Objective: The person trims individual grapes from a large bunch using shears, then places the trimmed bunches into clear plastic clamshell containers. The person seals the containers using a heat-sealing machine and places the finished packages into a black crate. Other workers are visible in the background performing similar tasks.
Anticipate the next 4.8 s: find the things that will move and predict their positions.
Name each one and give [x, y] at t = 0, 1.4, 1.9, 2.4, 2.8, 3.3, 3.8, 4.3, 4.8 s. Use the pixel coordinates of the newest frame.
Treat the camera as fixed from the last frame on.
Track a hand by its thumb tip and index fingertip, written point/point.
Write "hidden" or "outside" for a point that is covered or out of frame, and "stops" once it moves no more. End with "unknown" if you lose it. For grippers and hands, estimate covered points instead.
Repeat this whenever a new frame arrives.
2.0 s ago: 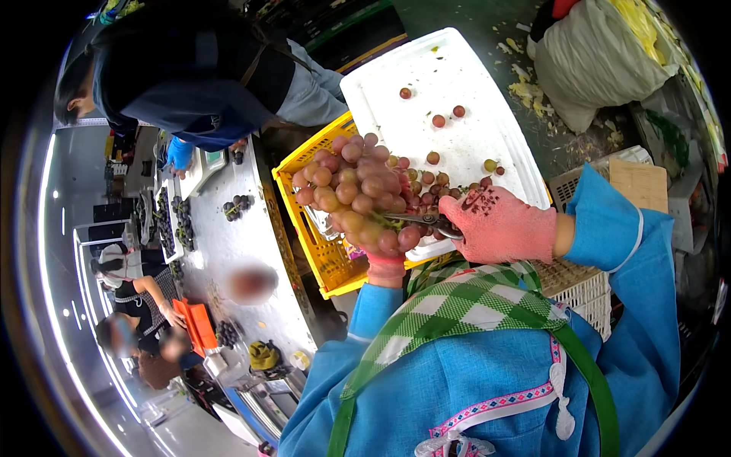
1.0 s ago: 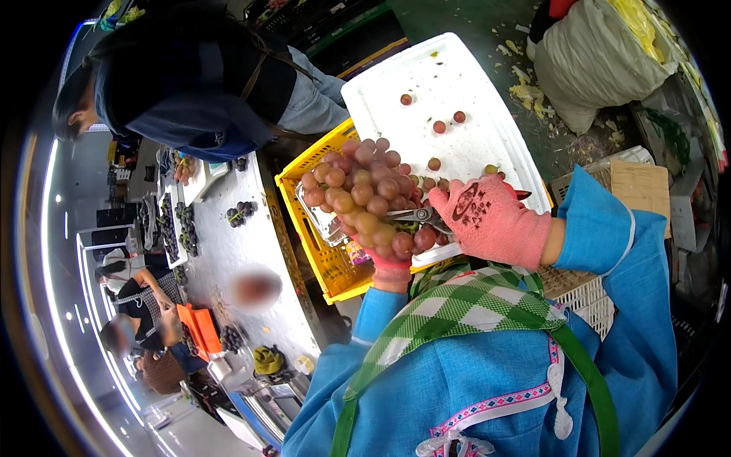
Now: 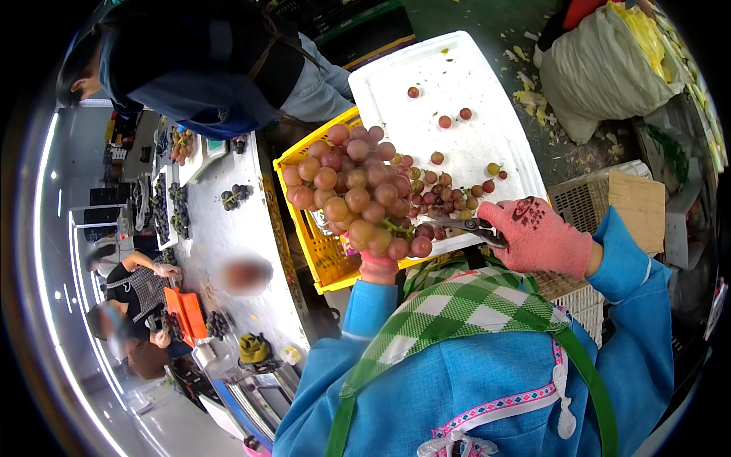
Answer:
large bunch of red grapes: hidden hidden hidden hidden hidden [343, 220] [317, 218] [321, 215] [331, 207]
metal pruning shears: [473, 226] [454, 236] [466, 219] [476, 240] [457, 246] [414, 223] [413, 224] [407, 225] [383, 201]
right hand: [498, 246]/[487, 219] [480, 251]/[476, 237] [484, 237]/[477, 218] [465, 252]/[455, 246] [447, 272]/[437, 256] [411, 246]/[404, 208] [407, 251]/[409, 216] [396, 252]/[398, 220] [357, 240]/[379, 191]

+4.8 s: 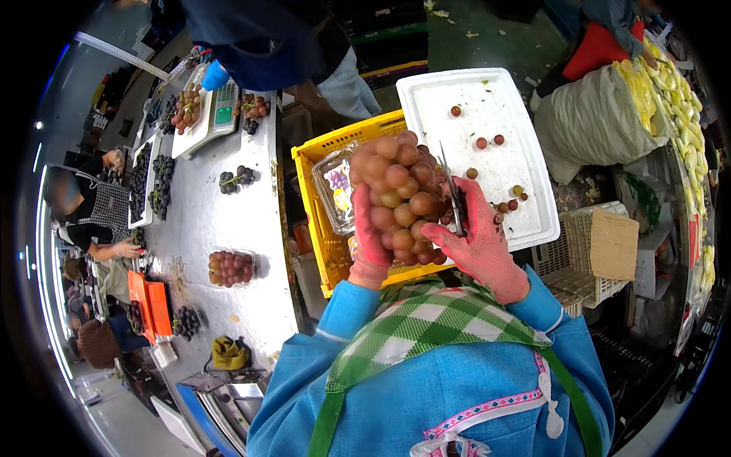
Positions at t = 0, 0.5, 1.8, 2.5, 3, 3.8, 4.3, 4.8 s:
large bunch of red grapes: [402, 194] [422, 188] [383, 223] [360, 232] [366, 240] [382, 240] [396, 234] [416, 238]
metal pruning shears: [456, 197] [477, 220] [506, 208] [460, 226] [452, 235] [459, 237] [497, 235] [509, 241]
left hand: [353, 190]/[394, 166] [364, 183]/[367, 156] [350, 209]/[377, 181] [337, 218]/[357, 211] [337, 238]/[362, 227] [413, 244]/[403, 227] [441, 243]/[424, 228] [392, 204]/[433, 210]
right hand: [426, 231]/[449, 188] [460, 202]/[451, 177] [488, 239]/[483, 208] [476, 247]/[477, 220] [476, 246]/[464, 210] [480, 254]/[471, 215] [510, 253]/[511, 218] [539, 247]/[533, 220]

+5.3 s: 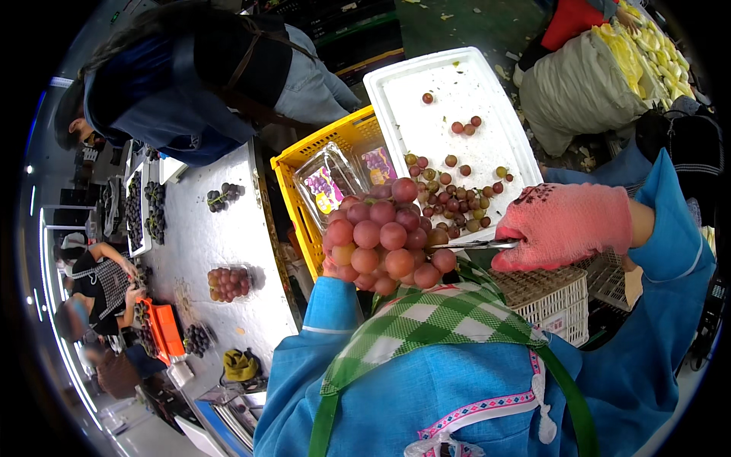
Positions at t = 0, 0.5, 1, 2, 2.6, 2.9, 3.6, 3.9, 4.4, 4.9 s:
large bunch of red grapes: [385, 238] [383, 237] [392, 214] [406, 197] [410, 207] [412, 201] [400, 196] [407, 194] [406, 203] [410, 204]
metal pruning shears: [484, 244] [476, 239] [498, 197] [470, 196] [475, 202] [469, 199] [486, 179] [471, 183] [487, 178] [471, 195]
left hand: [375, 206]/[414, 201] [389, 220]/[416, 202] [422, 207]/[406, 176] [390, 181]/[395, 159] [398, 231]/[386, 183] [405, 213]/[386, 167] [378, 161]/[406, 161] [405, 161]/[403, 158] [392, 167]/[412, 170] [389, 169]/[425, 161]
right hand: [503, 265]/[533, 255] [489, 261]/[519, 255] [510, 220]/[529, 210] [485, 220]/[481, 193] [497, 217]/[502, 221] [488, 214]/[487, 212] [491, 201]/[487, 193] [482, 203]/[485, 174] [496, 199]/[498, 175] [486, 214]/[494, 197]

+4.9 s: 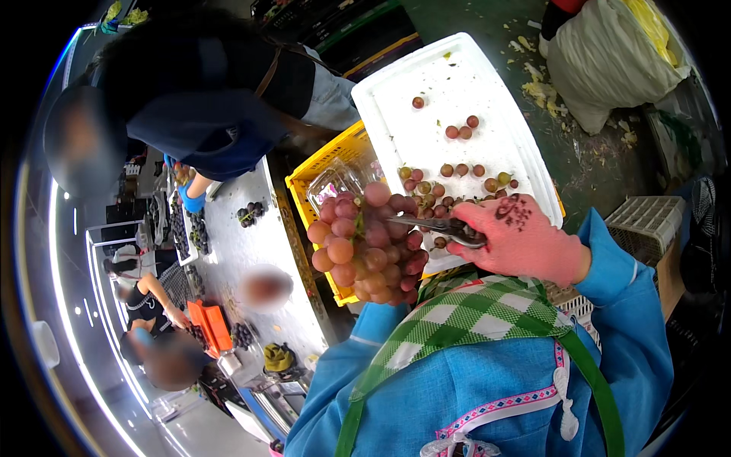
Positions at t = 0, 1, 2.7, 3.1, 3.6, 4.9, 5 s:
large bunch of red grapes: [368, 246] [406, 243] [347, 257] [364, 265] [371, 267] [370, 256] [364, 259]
metal pruning shears: [441, 226] [452, 212] [452, 234] [424, 251] [429, 255] [459, 203] [453, 207]
left hand: [343, 216]/[386, 196] [412, 242]/[410, 217] [330, 249]/[341, 222] [359, 275]/[339, 230] [387, 272]/[358, 225] [345, 264]/[361, 212] [327, 268]/[357, 215]
right hand: [456, 248]/[469, 226] [464, 234]/[459, 200] [465, 248]/[465, 228] [449, 267]/[448, 244] [456, 268]/[454, 243] [475, 221]/[476, 198] [471, 224]/[468, 197]

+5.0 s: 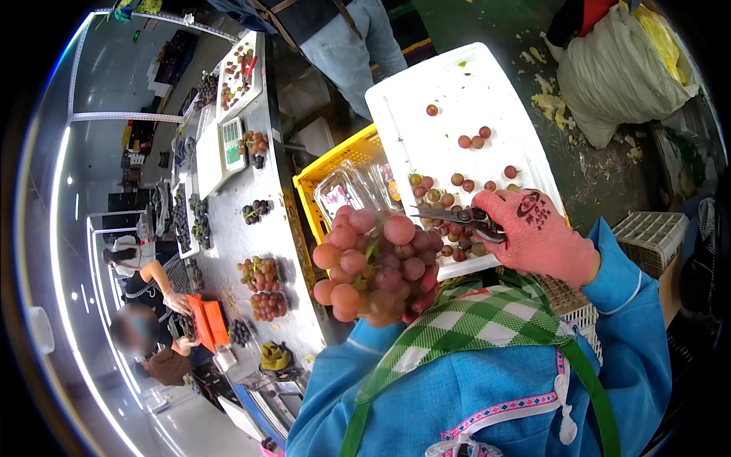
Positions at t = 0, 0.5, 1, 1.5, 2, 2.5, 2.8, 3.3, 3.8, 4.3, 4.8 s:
large bunch of red grapes: [376, 265] [386, 273] [394, 271] [400, 266] [397, 253] [394, 258] [390, 260] [363, 259] [371, 266] [379, 265] [376, 257]
metal pruning shears: [465, 217] [444, 225] [450, 223] [478, 200] [472, 244] [465, 243] [464, 247] [468, 239] [456, 236] [464, 237] [467, 238]
left hand: [339, 273]/[371, 221] [364, 263]/[387, 235] [382, 263]/[396, 229] [396, 250]/[407, 222] [389, 230]/[406, 201] [427, 252]/[411, 218] [436, 266]/[417, 254] [349, 274]/[353, 227] [367, 275]/[352, 236] [397, 286]/[379, 257] [367, 273]/[358, 228]
right hand: [482, 235]/[480, 208] [474, 246]/[458, 203] [476, 248]/[471, 215] [488, 219]/[488, 200] [480, 266]/[488, 258] [476, 266]/[487, 257] [477, 270]/[483, 253] [488, 259]/[486, 228] [491, 257]/[471, 204] [485, 261]/[479, 224] [481, 262]/[477, 232]

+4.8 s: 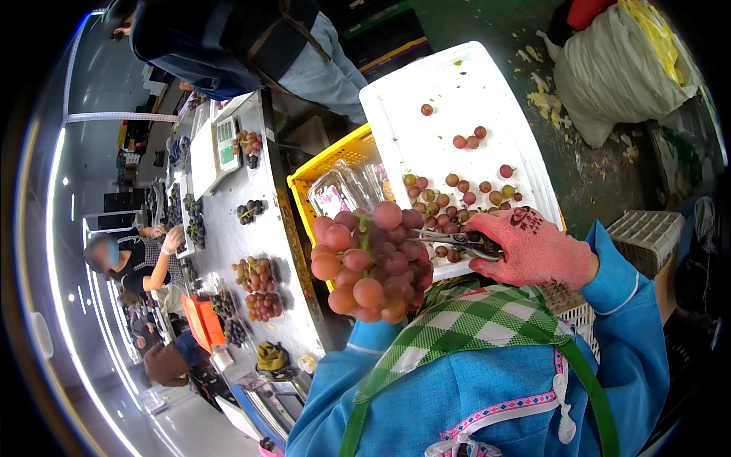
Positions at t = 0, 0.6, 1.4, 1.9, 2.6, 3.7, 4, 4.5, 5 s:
large bunch of red grapes: [370, 260] [373, 259] [351, 267] [368, 278] [382, 285] [386, 269] [385, 264] [399, 256] [383, 253]
metal pruning shears: [461, 241] [451, 234] [512, 222] [478, 249] [450, 248] [444, 244] [445, 241] [464, 232] [456, 220]
left hand: [361, 277]/[352, 231] [353, 252]/[360, 225] [323, 261]/[352, 234] [373, 293]/[351, 252] [386, 306]/[359, 272] [365, 268]/[365, 224] [378, 248]/[369, 227] [388, 236]/[393, 215] [372, 238]/[375, 212]
right hand: [475, 265]/[472, 235] [466, 251]/[465, 220] [522, 240]/[529, 215] [509, 267]/[500, 226] [502, 243]/[488, 219] [492, 221]/[467, 202] [496, 217]/[473, 200] [509, 214]/[492, 195] [509, 207]/[484, 184]

